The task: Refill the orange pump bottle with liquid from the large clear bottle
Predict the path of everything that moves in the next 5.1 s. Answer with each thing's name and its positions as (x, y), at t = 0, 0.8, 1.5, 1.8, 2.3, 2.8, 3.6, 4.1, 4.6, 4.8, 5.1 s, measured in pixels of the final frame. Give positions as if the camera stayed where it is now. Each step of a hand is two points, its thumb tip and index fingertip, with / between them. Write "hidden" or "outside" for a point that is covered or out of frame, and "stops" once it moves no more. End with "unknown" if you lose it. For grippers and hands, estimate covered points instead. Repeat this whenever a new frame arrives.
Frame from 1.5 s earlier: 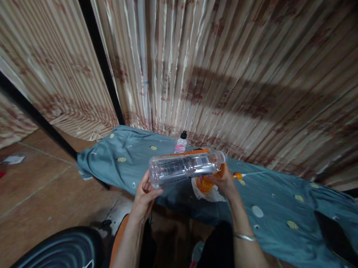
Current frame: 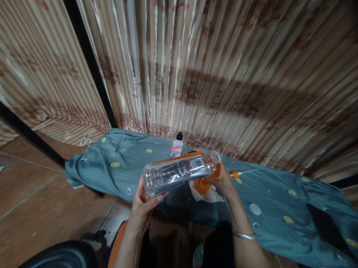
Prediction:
left hand: (164, 193)/(152, 170) (163, 192)/(149, 168) (161, 190)/(144, 166) (162, 190)/(144, 167) (164, 191)/(146, 170) stops

